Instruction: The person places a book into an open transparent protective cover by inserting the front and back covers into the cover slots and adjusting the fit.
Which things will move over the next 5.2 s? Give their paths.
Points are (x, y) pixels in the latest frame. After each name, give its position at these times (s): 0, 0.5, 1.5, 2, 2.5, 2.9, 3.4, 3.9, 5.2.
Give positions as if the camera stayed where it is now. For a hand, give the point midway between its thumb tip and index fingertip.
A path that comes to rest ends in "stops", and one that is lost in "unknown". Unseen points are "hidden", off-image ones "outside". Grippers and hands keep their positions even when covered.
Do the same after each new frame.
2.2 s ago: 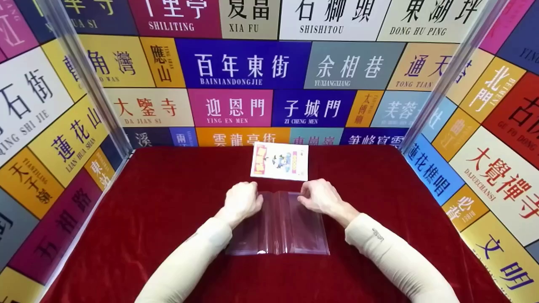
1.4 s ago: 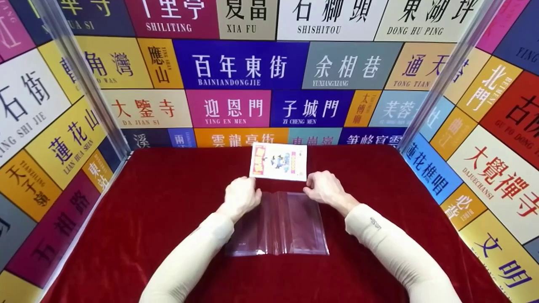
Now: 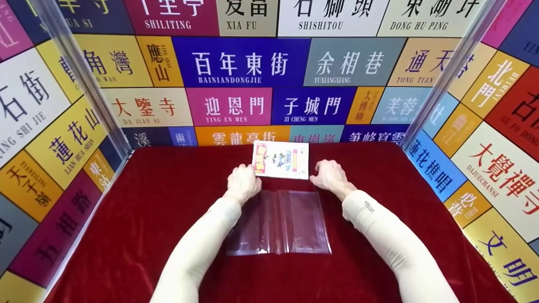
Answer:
left hand: (259, 172) (259, 169) (259, 168) (261, 168) (263, 168) (263, 166) (263, 163) (259, 160) (263, 158)
right hand: (320, 170) (319, 167) (312, 167) (312, 168) (308, 167) (305, 167) (309, 165) (307, 165) (298, 170)

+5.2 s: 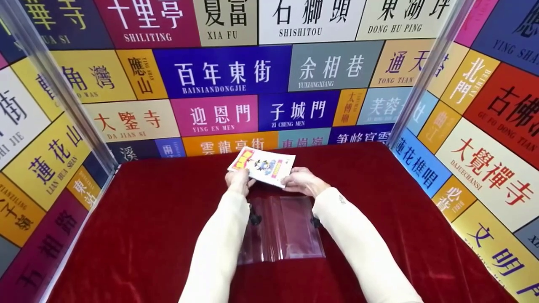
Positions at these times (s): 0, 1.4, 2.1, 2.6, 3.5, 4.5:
white illustrated paperback book: (262, 167) (263, 170) (266, 174) (270, 178) (275, 187) (278, 187)
left hand: (252, 165) (251, 167) (252, 170) (256, 171) (261, 177) (265, 178)
right hand: (288, 175) (294, 165) (292, 171) (291, 173) (292, 176) (296, 179)

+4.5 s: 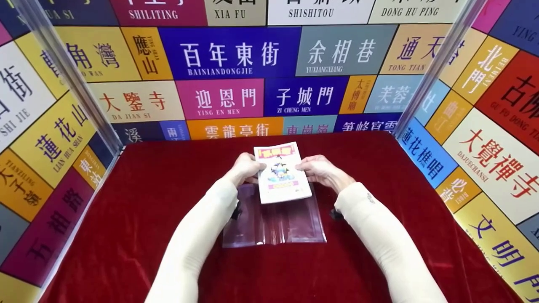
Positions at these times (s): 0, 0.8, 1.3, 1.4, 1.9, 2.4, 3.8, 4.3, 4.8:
white illustrated paperback book: (282, 173) (284, 182) (284, 185) (284, 186) (286, 190) (290, 195) (295, 208) stops
left hand: (270, 163) (269, 172) (269, 173) (268, 175) (270, 178) (270, 184) (273, 199) stops
right hand: (300, 165) (302, 174) (302, 177) (302, 178) (304, 181) (308, 184) (311, 197) stops

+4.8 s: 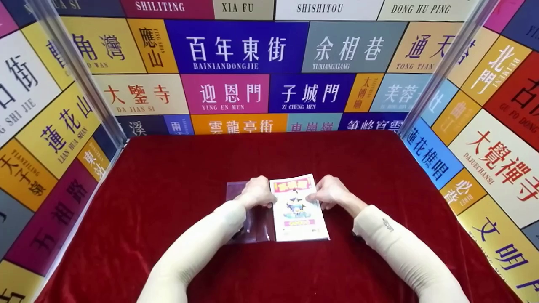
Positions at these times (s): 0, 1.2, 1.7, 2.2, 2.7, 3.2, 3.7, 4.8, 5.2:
left hand: (277, 196) (281, 194) (290, 202) (292, 201) (293, 200) (292, 191) (289, 182) (273, 184) (266, 188)
right hand: (316, 196) (318, 195) (317, 191) (312, 189) (312, 189) (295, 182) (288, 182) (273, 195) (272, 199)

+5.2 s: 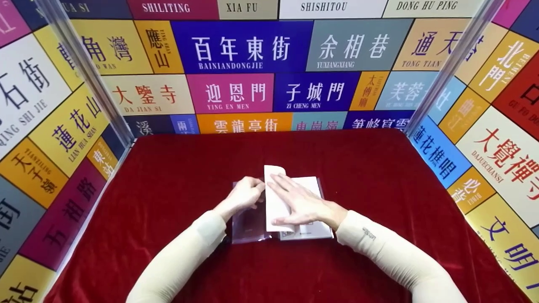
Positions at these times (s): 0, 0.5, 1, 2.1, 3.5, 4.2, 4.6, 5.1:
left hand: (271, 187) (264, 192) (261, 195) (257, 184) (256, 187) (260, 192) (260, 198) (261, 207)
right hand: (277, 197) (276, 198) (276, 201) (276, 204) (271, 206) stops

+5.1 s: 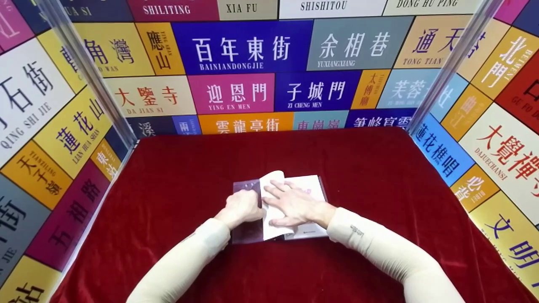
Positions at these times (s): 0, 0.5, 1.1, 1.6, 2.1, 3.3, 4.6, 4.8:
white illustrated paperback book: (294, 207) (293, 207) (292, 207) (291, 208) (291, 208) (287, 208) (283, 208) (282, 207)

